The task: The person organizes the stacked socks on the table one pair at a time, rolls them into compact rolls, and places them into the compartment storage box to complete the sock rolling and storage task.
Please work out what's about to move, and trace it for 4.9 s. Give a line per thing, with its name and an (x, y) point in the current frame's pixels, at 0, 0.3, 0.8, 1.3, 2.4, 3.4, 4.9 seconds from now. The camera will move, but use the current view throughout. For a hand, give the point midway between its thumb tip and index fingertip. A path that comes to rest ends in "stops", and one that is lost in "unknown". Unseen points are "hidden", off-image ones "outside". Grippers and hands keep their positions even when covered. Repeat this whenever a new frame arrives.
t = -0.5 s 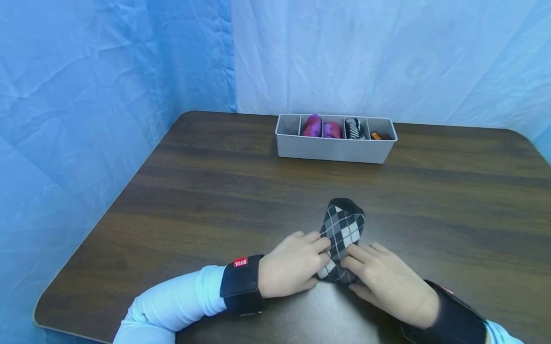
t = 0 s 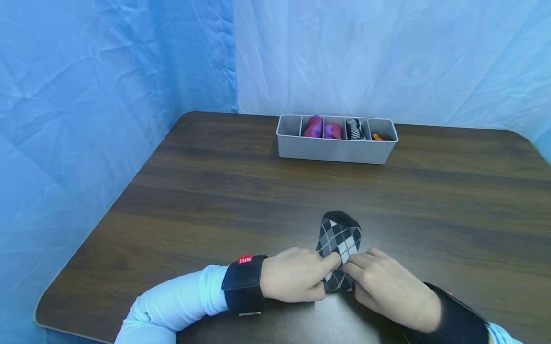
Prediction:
black and gray argyle socks: (339, 250) (339, 251) (342, 249) (341, 250) (337, 260) (339, 260) (341, 279)

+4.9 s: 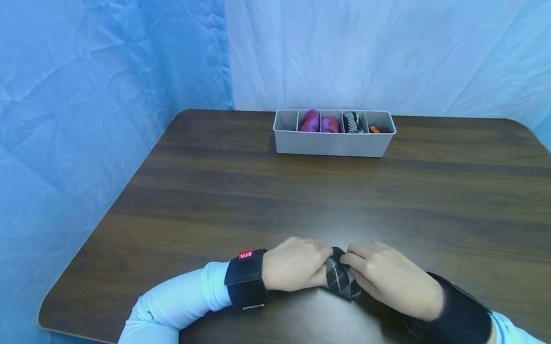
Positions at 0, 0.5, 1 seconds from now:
black and gray argyle socks: (341, 274) (334, 268) (330, 253)
left hand: (322, 265) (324, 251) (341, 274)

